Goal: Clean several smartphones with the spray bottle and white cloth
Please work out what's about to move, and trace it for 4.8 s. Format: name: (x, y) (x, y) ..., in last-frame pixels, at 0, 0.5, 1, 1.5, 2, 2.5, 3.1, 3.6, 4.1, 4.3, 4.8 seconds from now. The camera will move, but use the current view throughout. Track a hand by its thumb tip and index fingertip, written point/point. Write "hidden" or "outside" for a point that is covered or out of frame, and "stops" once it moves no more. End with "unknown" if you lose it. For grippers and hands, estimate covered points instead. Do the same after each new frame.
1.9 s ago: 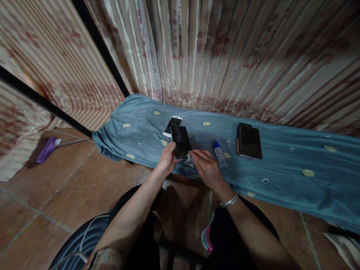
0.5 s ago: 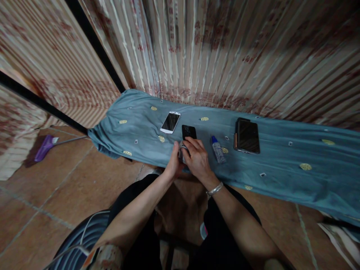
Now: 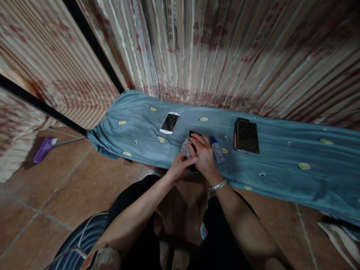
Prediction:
blue-purple gradient smartphone: (194, 149) (190, 146) (195, 157) (194, 156) (195, 151) (194, 153) (194, 150) (192, 148) (196, 154) (194, 154) (191, 150)
small white cloth: (186, 147) (184, 150) (190, 145) (190, 140) (198, 137) (193, 139) (198, 136) (195, 138) (195, 137) (192, 140) (187, 145)
left hand: (199, 158)/(195, 154) (196, 161)/(191, 151) (201, 170)/(197, 154) (202, 172)/(198, 149) (201, 170)/(197, 145) (201, 171)/(199, 149) (200, 169)/(196, 144) (197, 164)/(193, 142) (202, 172)/(199, 150) (200, 170)/(198, 149) (195, 161)/(193, 143)
right hand: (188, 143)/(186, 139) (191, 150)/(181, 145) (195, 145)/(188, 138) (192, 146)/(189, 133) (201, 144)/(195, 132) (198, 148)/(190, 134) (203, 145)/(196, 131) (201, 147)/(192, 135) (201, 146)/(192, 133) (198, 148)/(188, 135) (193, 154)/(182, 143)

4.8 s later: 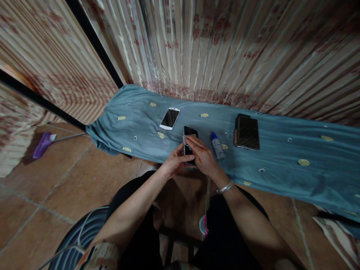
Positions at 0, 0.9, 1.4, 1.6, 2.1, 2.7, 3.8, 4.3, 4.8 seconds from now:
blue-purple gradient smartphone: (191, 146) (185, 140) (181, 136) (181, 136) (188, 140) (195, 147) (200, 155) (195, 150) (189, 140)
small white cloth: (187, 140) (183, 152) (188, 150) (188, 149) (193, 145) (199, 138) (199, 136) (196, 138) (190, 141)
left hand: (195, 156)/(193, 139) (178, 135)/(188, 139) (176, 136)/(181, 132) (178, 138)/(180, 132) (183, 143)/(186, 138) (191, 150)/(194, 142) (198, 157)/(200, 148) (194, 152)/(196, 143) (188, 144)/(189, 139)
right hand: (193, 150)/(182, 139) (189, 161)/(176, 152) (195, 159)/(182, 150) (196, 157)/(184, 149) (201, 153)/(189, 143) (206, 147)/(196, 136) (204, 145)/(195, 133) (199, 150)/(189, 137) (194, 154)/(183, 142)

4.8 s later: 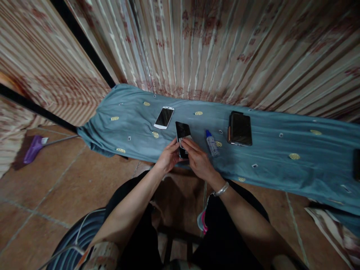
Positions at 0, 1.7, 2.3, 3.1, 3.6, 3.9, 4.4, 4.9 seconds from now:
blue-purple gradient smartphone: (183, 139) (197, 145) (196, 141) (198, 144) (205, 153) (200, 150) (201, 147) (191, 137)
small white cloth: (184, 140) (212, 140) (208, 139) (214, 144) (220, 147) (215, 146) (213, 145) (206, 146)
left hand: (182, 143)/(183, 138) (189, 146)/(194, 142) (201, 159)/(188, 134) (198, 162)/(188, 132) (196, 170)/(196, 141) (206, 171)/(196, 141) (208, 167)/(197, 137) (203, 156)/(192, 136)
right hand: (189, 152)/(177, 141) (210, 132)/(206, 133) (208, 131)/(206, 130) (216, 134)/(214, 135) (214, 139)/(214, 138) (210, 137)/(208, 140) (212, 131)/(207, 136) (196, 137)/(193, 136)

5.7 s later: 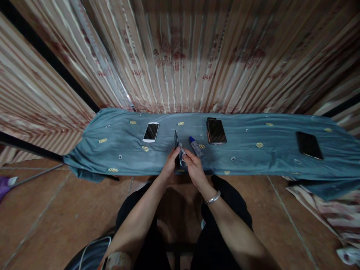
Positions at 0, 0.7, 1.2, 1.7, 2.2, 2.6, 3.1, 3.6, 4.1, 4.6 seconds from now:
blue-purple gradient smartphone: (178, 148) (175, 148) (181, 154) (183, 157) (179, 158) (178, 156) (176, 152) (172, 149) (176, 151) (178, 153)
small white cloth: (183, 153) (178, 157) (183, 148) (186, 143) (181, 144) (183, 146) (180, 147) (177, 153) (179, 149) (178, 146)
left hand: (180, 147)/(182, 148) (177, 146)/(177, 153) (180, 150)/(184, 151) (183, 152)/(186, 156) (179, 151)/(183, 154) (176, 152)/(179, 155) (174, 149)/(177, 152) (174, 149)/(174, 151) (179, 152)/(179, 153) (182, 153)/(183, 150)
right hand: (182, 154)/(178, 148) (180, 160)/(174, 149) (184, 153)/(180, 142) (187, 147)/(184, 137) (183, 150)/(177, 139) (184, 148)/(179, 138) (181, 150)/(177, 141) (179, 155)/(171, 145) (179, 153)/(174, 145) (180, 151)/(175, 144)

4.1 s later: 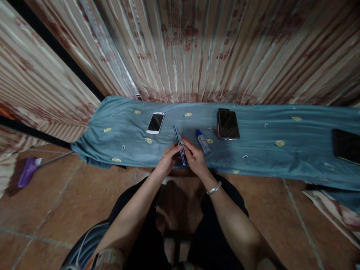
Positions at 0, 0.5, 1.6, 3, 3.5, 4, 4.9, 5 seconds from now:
blue-purple gradient smartphone: (179, 145) (182, 147) (172, 140) (173, 139) (178, 142) (182, 145) (188, 153) (188, 153)
small white cloth: (183, 143) (183, 139) (182, 157) (183, 157) (186, 154) (187, 147) (195, 139) (195, 140)
left hand: (182, 146)/(183, 147) (186, 147)/(187, 144) (174, 137)/(175, 145) (170, 136)/(176, 138) (177, 141)/(181, 144) (180, 146)/(185, 147) (187, 151)/(192, 153) (187, 151)/(192, 154)
right hand: (183, 147)/(178, 138) (184, 145)/(179, 137) (180, 155)/(177, 147) (181, 153)/(179, 146) (184, 149)/(181, 144) (186, 143)/(183, 141) (194, 137)/(190, 131) (194, 137)/(190, 131)

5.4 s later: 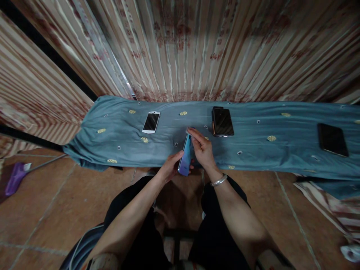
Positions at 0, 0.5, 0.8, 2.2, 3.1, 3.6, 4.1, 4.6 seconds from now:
blue-purple gradient smartphone: (185, 154) (183, 154) (182, 154) hidden (183, 152) (183, 154) (178, 151) (176, 146)
small white cloth: (190, 132) (185, 135) (182, 136) (176, 152) (189, 140) (189, 138) (183, 139) (172, 151)
left hand: (185, 150)/(190, 155) (180, 146)/(189, 151) (177, 145)/(185, 149) unknown
right hand: (193, 138)/(185, 131) (190, 147)/(179, 141) (187, 150)/(176, 145) (182, 161)/(169, 152) (190, 146)/(185, 134) (191, 144)/(186, 132) (184, 151)/(176, 140) (177, 166)/(166, 155)

